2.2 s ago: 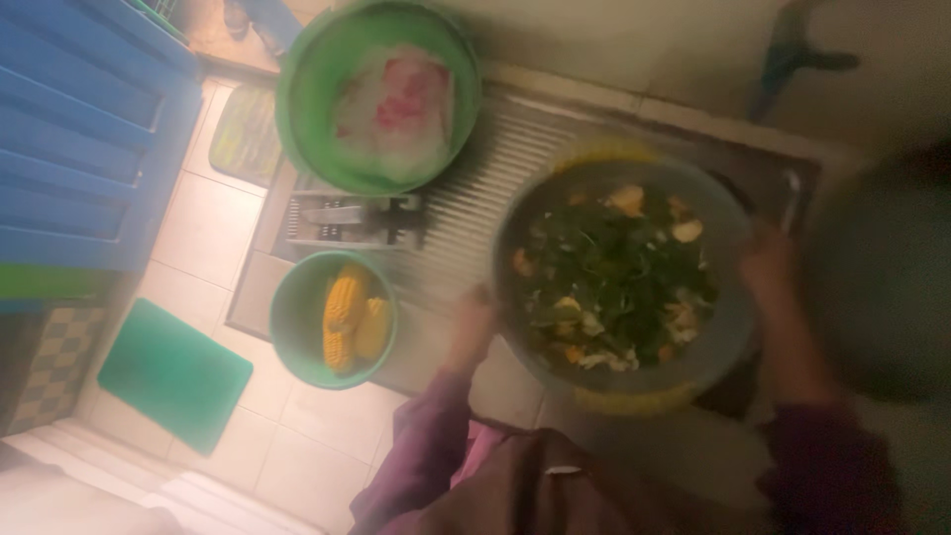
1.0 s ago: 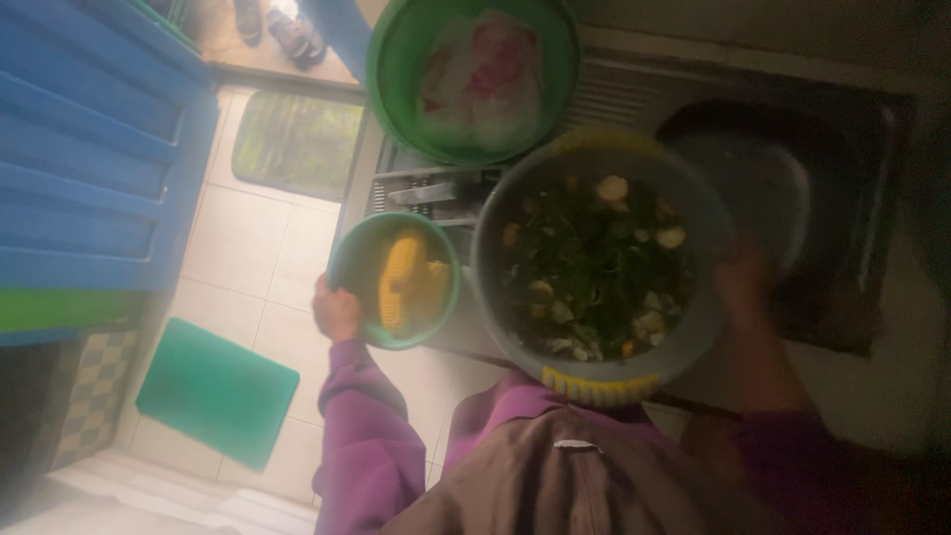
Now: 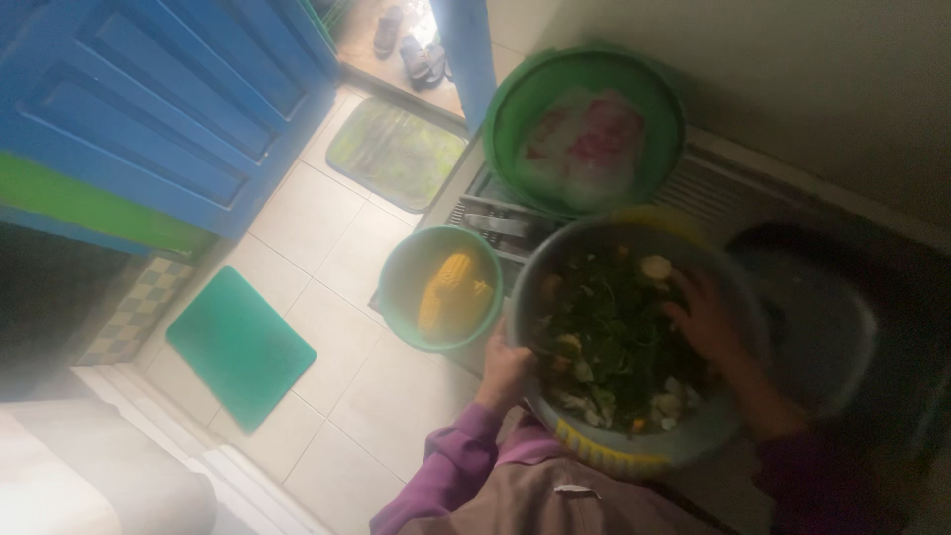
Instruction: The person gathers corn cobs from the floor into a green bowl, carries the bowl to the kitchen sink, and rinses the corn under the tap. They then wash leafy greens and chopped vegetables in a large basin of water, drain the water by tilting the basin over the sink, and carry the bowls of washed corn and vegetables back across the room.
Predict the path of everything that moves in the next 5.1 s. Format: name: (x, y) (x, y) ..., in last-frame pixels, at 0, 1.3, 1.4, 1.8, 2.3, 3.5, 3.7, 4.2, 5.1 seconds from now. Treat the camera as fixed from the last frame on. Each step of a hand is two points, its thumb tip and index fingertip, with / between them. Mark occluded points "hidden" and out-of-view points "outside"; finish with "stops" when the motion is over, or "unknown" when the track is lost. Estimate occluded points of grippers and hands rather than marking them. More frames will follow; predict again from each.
large gray basin of vegetables with yellow handles: (637, 340) (596, 339) (597, 339) (604, 339) (609, 338) (617, 338) (623, 338) (635, 340) (645, 336)
left hand: (530, 352)/(522, 308) (523, 363)/(509, 314) (531, 362)/(516, 309) (540, 358)/(526, 301) (555, 350)/(538, 293) (583, 327)/(571, 288) (598, 327)/(584, 277) (620, 319)/(605, 264) (643, 315)/(634, 243)
right hand: (667, 304)/(676, 270) (617, 294)/(623, 260) (615, 297)/(620, 263) (620, 299)/(625, 266) (623, 302)/(631, 266) (629, 303)/(638, 270) (631, 302)/(639, 268) (642, 302)/(644, 267) (643, 303)/(644, 268)

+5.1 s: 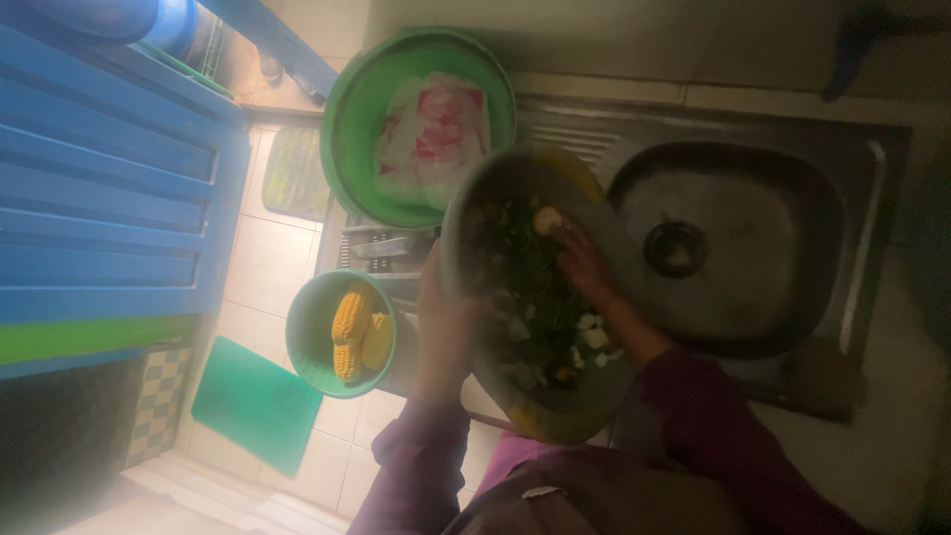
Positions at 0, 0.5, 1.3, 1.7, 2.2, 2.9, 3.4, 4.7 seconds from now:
large gray basin of vegetables with yellow handles: (542, 294) (540, 293) (554, 286) (553, 284) (552, 284) (538, 304) (533, 306) (526, 305)
left hand: (489, 297)/(466, 228) (492, 295)/(460, 226) (517, 269)/(485, 198) (516, 264)/(488, 200) (524, 273)/(497, 189) (533, 308)/(510, 239) (532, 309)/(495, 232) (550, 325)/(531, 247)
right hand: (557, 251)/(547, 217) (543, 246)/(546, 207) (549, 243)/(554, 205) (547, 251)/(549, 209) (545, 256)/(546, 217) (524, 266)/(522, 229) (525, 268)/(523, 233) (520, 271)/(514, 240)

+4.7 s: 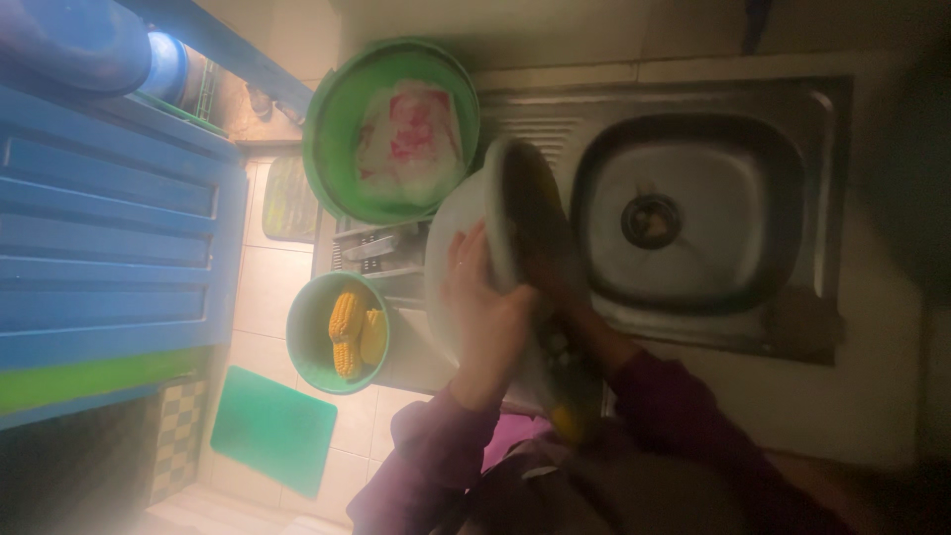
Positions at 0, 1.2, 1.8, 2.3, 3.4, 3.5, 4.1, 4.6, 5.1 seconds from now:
large gray basin of vegetables with yellow handles: (510, 284) (517, 286) (520, 288) (521, 287) (536, 296) (531, 302) (529, 308) (517, 311) (515, 320)
small green bowl of corn cobs: (339, 331) (339, 331) (339, 331) (339, 331) (339, 331) (339, 331) (339, 331) (339, 331) (379, 313)
left hand: (525, 290)/(499, 219) (542, 291)/(513, 223) (547, 289)/(516, 224) (551, 288)/(523, 221) (459, 315)/(442, 277) (446, 342)/(433, 306) (447, 343)/(416, 319) (446, 335)/(428, 319) (424, 350)/(413, 338)
right hand: (506, 258)/(497, 229) (507, 268)/(503, 235) (530, 242)/(505, 230) (538, 246)/(521, 226) (551, 265)/(557, 231) (549, 275)/(552, 233) (539, 313)/(523, 286) (533, 298)/(521, 283) (547, 278)/(534, 260)

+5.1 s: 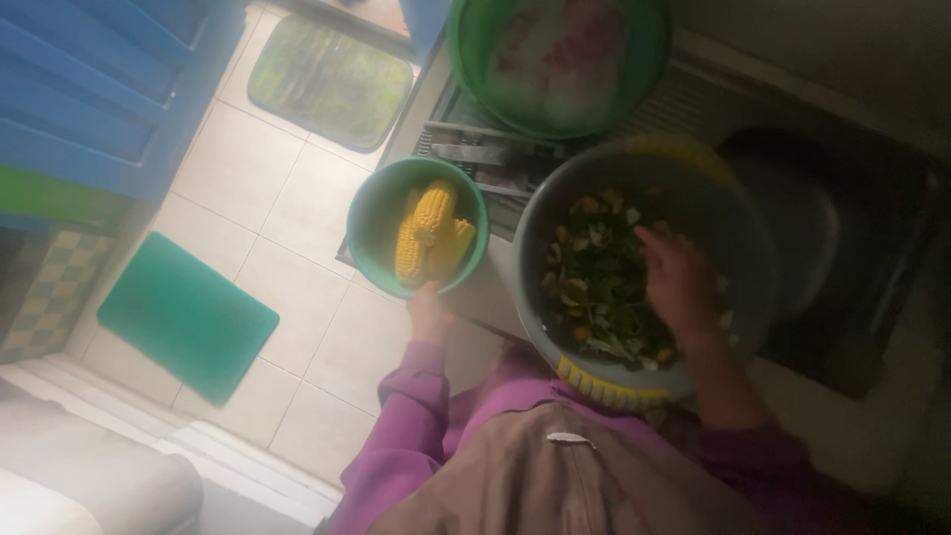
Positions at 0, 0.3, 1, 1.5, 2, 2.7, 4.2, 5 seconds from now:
small green bowl of corn cobs: (418, 227) (403, 222) (587, 287) (633, 299) stops
left hand: (451, 283)/(439, 267) (399, 293)/(396, 286) (516, 263)/(507, 252) (649, 298)/(664, 279) (691, 258)/(690, 256) (662, 242)/(662, 229) outside (637, 128)/(634, 119)
right hand: (645, 250)/(637, 228) (679, 263)/(667, 250) (707, 283)/(706, 261) (681, 178)/(684, 160) (662, 177)/(655, 155) (689, 192)/(684, 165) (603, 384)/(575, 351) (681, 262)/(673, 234)

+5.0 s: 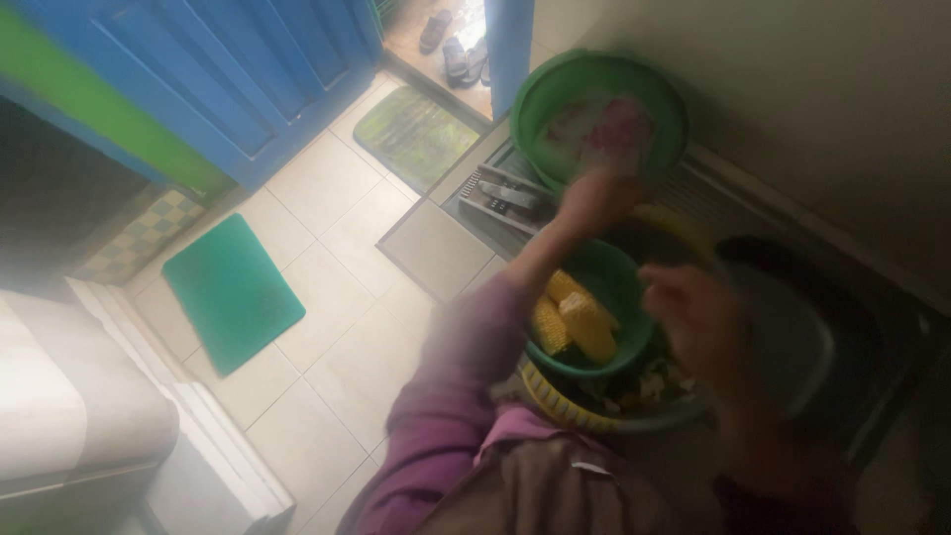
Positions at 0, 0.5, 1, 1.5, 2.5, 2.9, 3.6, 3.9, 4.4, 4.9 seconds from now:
large gray basin of vegetables with yellow handles: (632, 318) (621, 318) (544, 346) (361, 449) outside outside outside outside outside outside
small green bowl of corn cobs: (584, 308) (582, 309) (505, 355) (323, 490) outside outside outside outside outside outside
left hand: (645, 199)/(645, 193) (516, 299)/(505, 266) (438, 371)/(422, 333) (293, 534)/(253, 516) outside outside outside outside outside outside
right hand: (653, 301)/(651, 278) (711, 342)/(735, 301) (656, 324)/(646, 286) (454, 342)/(420, 317) outside outside outside outside outside outside

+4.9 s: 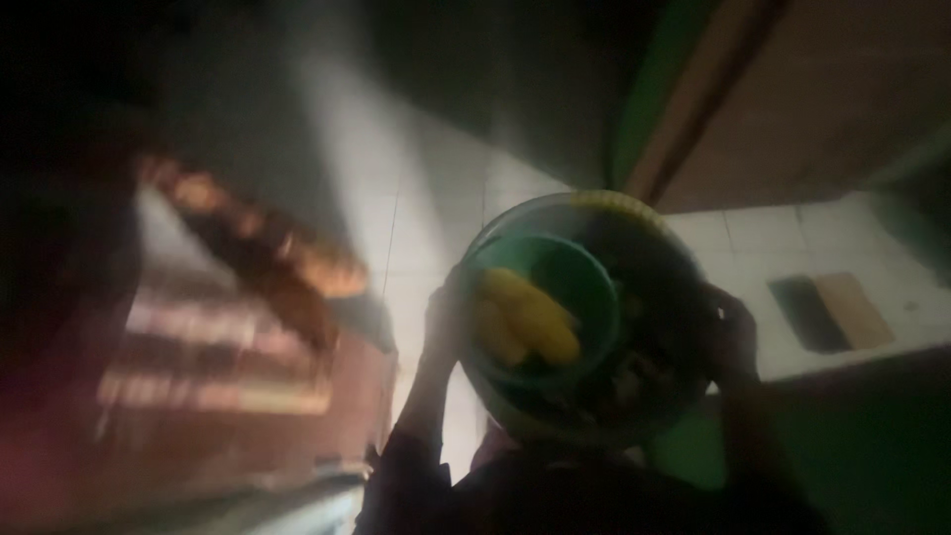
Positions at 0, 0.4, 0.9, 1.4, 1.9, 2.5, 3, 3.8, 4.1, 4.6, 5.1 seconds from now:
large gray basin of vegetables with yellow handles: (585, 318) (633, 211) (752, 198) (887, 206) outside outside outside outside outside outside outside
small green bowl of corn cobs: (539, 309) (597, 191) (724, 170) (882, 174) outside outside outside outside outside outside outside
left hand: (473, 287)/(474, 267) (546, 152)/(555, 119) (697, 115)/(718, 99) (888, 113)/(920, 108) outside outside outside outside outside outside outside
right hand: (702, 309)/(706, 291) (737, 252)/(745, 239) (841, 269)/(863, 263) (940, 310)/outside outside outside outside outside outside outside outside

